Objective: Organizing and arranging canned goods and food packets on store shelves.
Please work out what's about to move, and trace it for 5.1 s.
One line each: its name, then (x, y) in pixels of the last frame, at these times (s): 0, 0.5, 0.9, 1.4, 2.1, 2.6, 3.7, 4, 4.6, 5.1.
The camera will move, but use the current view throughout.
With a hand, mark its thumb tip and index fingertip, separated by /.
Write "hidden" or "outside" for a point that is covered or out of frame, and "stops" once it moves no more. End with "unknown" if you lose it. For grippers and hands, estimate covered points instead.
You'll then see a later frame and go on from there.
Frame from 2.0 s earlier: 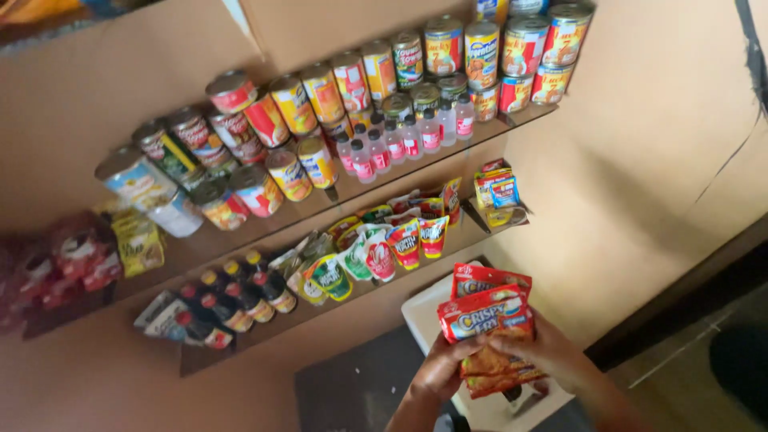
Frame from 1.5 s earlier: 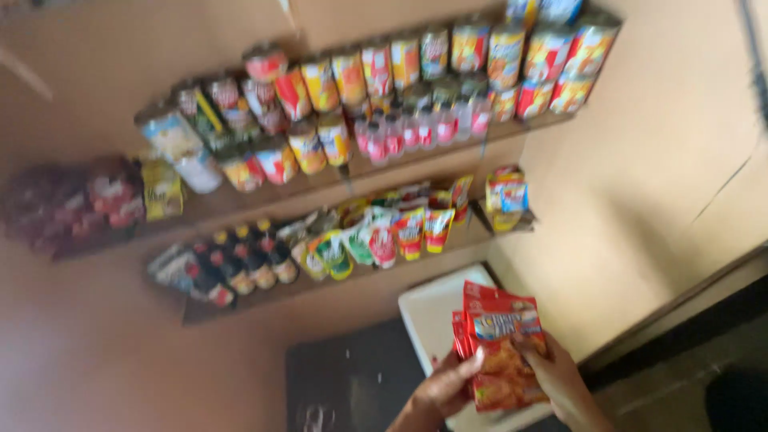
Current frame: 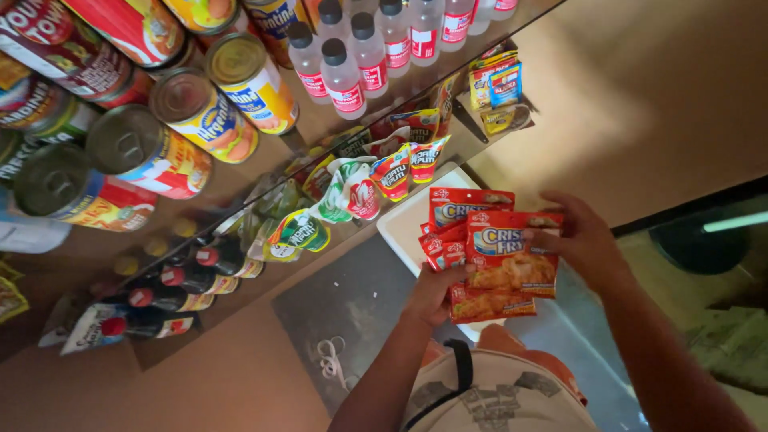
bunch of red Crispy Fry packets: (478, 257) (495, 241) (499, 241) (498, 241) (506, 238) (507, 235) (496, 247) (502, 240) (495, 229) (492, 228)
red Crispy Fry packet: (514, 253) (549, 185) (534, 90) (495, 80) (489, 86) (499, 88) (499, 88) (499, 88) hidden hidden
red Crispy Fry packet: hidden (518, 243) (527, 237) (527, 236) (530, 235) (532, 233) (561, 228) (585, 148) (554, 102) (532, 71)
left hand: (474, 269)/(472, 246) (485, 247)/(479, 230) (492, 248)/(486, 233) (493, 248)/(484, 235) (502, 250)/(492, 237) (502, 244)/(493, 232) (481, 247)/(485, 242) (474, 239)/(474, 235) (471, 222)/(473, 220) (470, 221)/(470, 219)
right hand: (528, 235)/(540, 197) (586, 173)/(579, 164) (551, 83)/(557, 75) (503, 70)/(506, 57) (491, 74)/(492, 55) (529, 156)/(527, 139) (554, 232)/(548, 226) (575, 161)/(574, 152) (507, 79)/(506, 68) (508, 87)/(523, 73)

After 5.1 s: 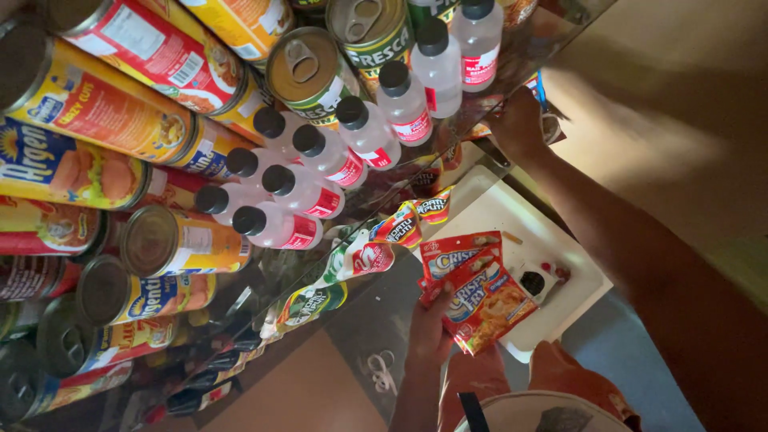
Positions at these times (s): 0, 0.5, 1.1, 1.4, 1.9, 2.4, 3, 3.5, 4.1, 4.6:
small yellow sachet: hidden hidden (528, 144) (545, 146) (536, 119) (524, 118) (537, 117) (537, 116) (539, 112) (540, 109)
right hand: (478, 112)/(492, 91) (502, 130)/(519, 100) (553, 146)/(564, 141) (565, 149)/(571, 135) (559, 112)/(561, 100) (546, 105)/(551, 90) (527, 135)/(540, 115) (523, 133)/(541, 111) (522, 129)/(537, 112) (530, 138)/(534, 132)

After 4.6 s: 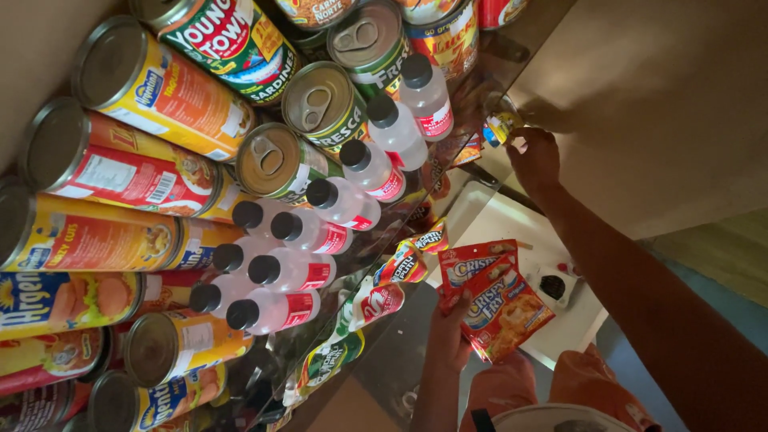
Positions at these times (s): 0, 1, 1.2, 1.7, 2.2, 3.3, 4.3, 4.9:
bunch of red Crispy Fry packets: (493, 300) (501, 287) (498, 282) (492, 282) (490, 285) (485, 282) (487, 265) (489, 265)
red Crispy Fry packet: hidden (513, 300) (511, 297) (548, 188) (480, 147) (470, 154) (461, 160) hidden
red Crispy Fry packet: hidden hidden hidden (504, 297) (500, 301) (495, 299) (530, 266) (462, 137)
left hand: (465, 294)/(466, 285) (474, 284)/(470, 272) (473, 282)/(474, 271) (472, 280)/(473, 270) (470, 284)/(469, 273) (467, 282)/(464, 272) (460, 271)/(470, 264) (467, 274)/(463, 263)
right hand: (507, 147)/(510, 141) (518, 229)/(521, 214) (529, 298)/(530, 270) (569, 209)/(566, 191) (484, 146)/(487, 140) (474, 159)/(487, 147) (554, 271)/(558, 259) (480, 141)/(480, 137)

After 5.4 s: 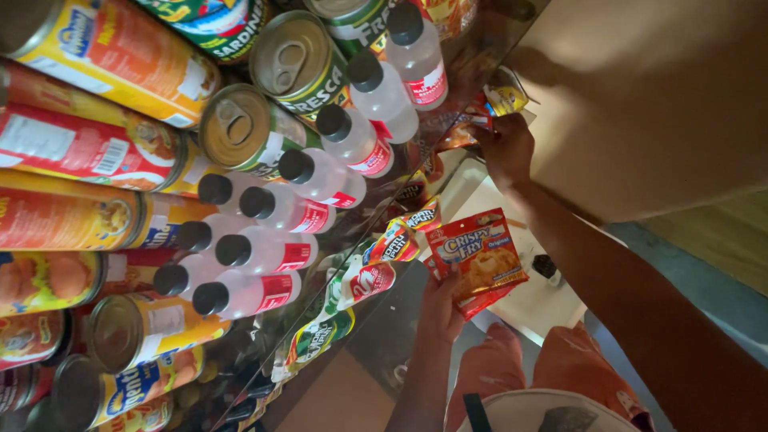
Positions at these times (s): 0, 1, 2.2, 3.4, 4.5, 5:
bunch of red Crispy Fry packets: (478, 260) (469, 264) (458, 281) (499, 224) (501, 154) (496, 153)
red Crispy Fry packet: (478, 250) (480, 251) (451, 138) (464, 154) hidden hidden
left hand: (455, 267)/(455, 257) (459, 267)/(455, 254) (456, 276)/(449, 260) (495, 207)/(479, 180) (507, 153)/(517, 134) (509, 135)/(511, 119)
right hand: (468, 130)/(487, 131) (481, 168)/(497, 151) (456, 137)/(459, 123) (544, 213)/(545, 200) (486, 171)/(503, 162) (487, 172)/(500, 165)

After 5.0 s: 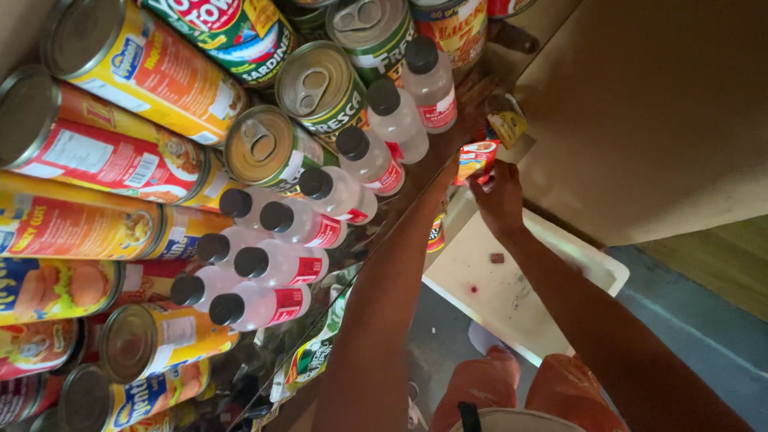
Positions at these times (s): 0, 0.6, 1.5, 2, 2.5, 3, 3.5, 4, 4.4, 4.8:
bunch of red Crispy Fry packets: (476, 161) (470, 157) (447, 159) stops
orange Datu Puti pouch: hidden hidden hidden hidden (400, 206) (401, 205) (406, 194) (414, 189) (419, 197) (431, 186)
red and yellow Datu Puti pouch: (436, 234) (436, 234) (436, 234) (436, 234) (436, 234) (398, 232) (403, 230) (403, 231) (403, 228) (409, 228)
left hand: (488, 144)/(490, 128) (446, 202)/(451, 181) (459, 164)/(464, 141) (432, 243)/(416, 230) (437, 260)/(423, 228) (437, 242)/(416, 215) (437, 241)/(416, 211) (444, 245)/(423, 208) (441, 240)/(420, 208) (449, 246)/(438, 218)
right hand: (470, 179)/(482, 172) (463, 180)/(477, 165) (471, 182)/(494, 153) (425, 170)/(392, 162) (398, 177)/(384, 163) (415, 184)/(415, 179) (419, 189)/(417, 175) (424, 196)/(422, 175) (427, 197)/(427, 176) (443, 203)/(446, 182)

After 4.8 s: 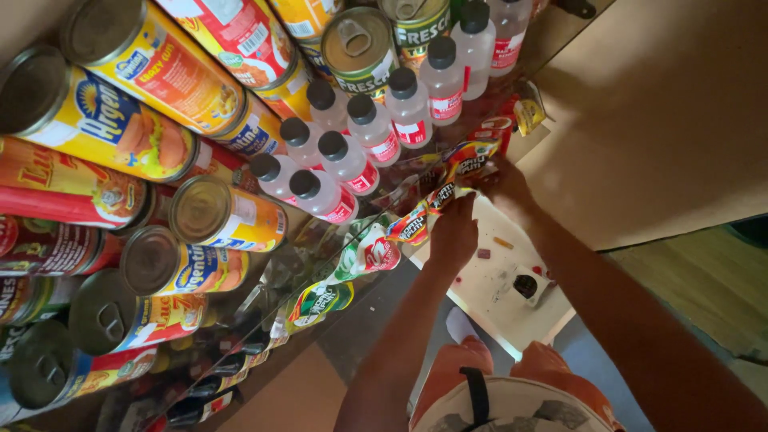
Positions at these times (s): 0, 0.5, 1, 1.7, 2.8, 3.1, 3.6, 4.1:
red and yellow Datu Puti pouch: (443, 196) (450, 196) (451, 196) (447, 203) (462, 206) stops
red and yellow Datu Puti pouch: (412, 226) (412, 226) (412, 226) hidden hidden hidden (429, 232) (440, 223)
left hand: (475, 221)/(470, 192) (484, 228)/(487, 209) (477, 222)/(468, 195) (432, 170)/(431, 165) (456, 159)/(463, 165) (453, 161)/(451, 156) (425, 224)/(419, 201) (429, 209)/(431, 203)
right hand: (474, 182)/(481, 161) (477, 188)/(482, 170) (477, 180)/(489, 166) (456, 220)/(470, 189) (449, 219)/(475, 194) (447, 221)/(473, 195) stops

